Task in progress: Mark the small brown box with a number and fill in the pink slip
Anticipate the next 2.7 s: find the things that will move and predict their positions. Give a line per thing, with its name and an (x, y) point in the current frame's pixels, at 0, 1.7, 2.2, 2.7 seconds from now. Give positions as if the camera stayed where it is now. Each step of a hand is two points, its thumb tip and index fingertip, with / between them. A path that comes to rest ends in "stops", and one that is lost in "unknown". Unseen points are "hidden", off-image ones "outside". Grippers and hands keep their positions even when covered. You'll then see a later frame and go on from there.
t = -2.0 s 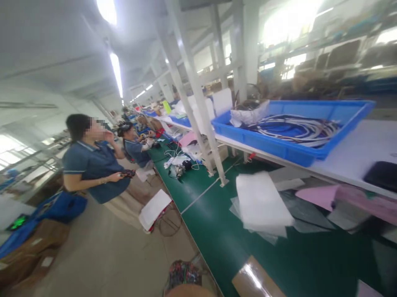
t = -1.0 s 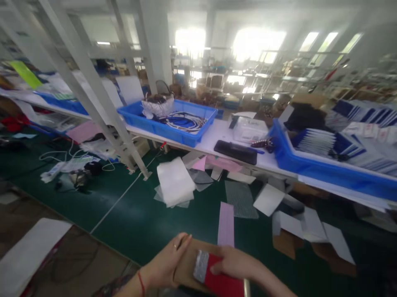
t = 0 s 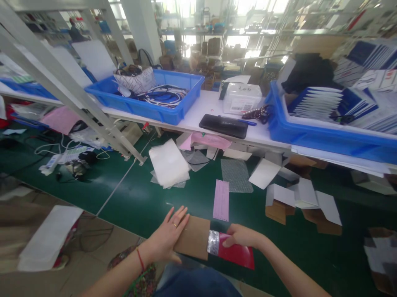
left hand: (183, 263)/(193, 216) (172, 261)/(178, 221) unknown

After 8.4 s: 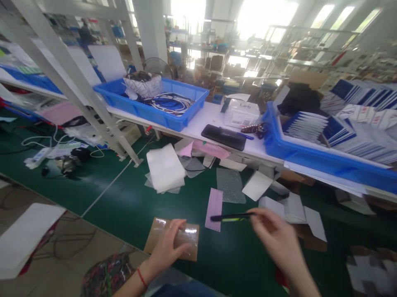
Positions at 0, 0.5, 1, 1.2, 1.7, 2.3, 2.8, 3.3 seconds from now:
black marker: (233, 217) (199, 252) (211, 232) (185, 242) (177, 238) (178, 241) (184, 240) (189, 239)
left hand: (186, 243)/(185, 223) (194, 265)/(193, 268) unknown
right hand: (257, 218)/(256, 214) (197, 246)/(194, 254) (203, 226)/(205, 229) (179, 239)/(177, 237) (174, 235)/(172, 236) (174, 239)/(175, 240) (180, 236)/(180, 238) (183, 235)/(184, 238)

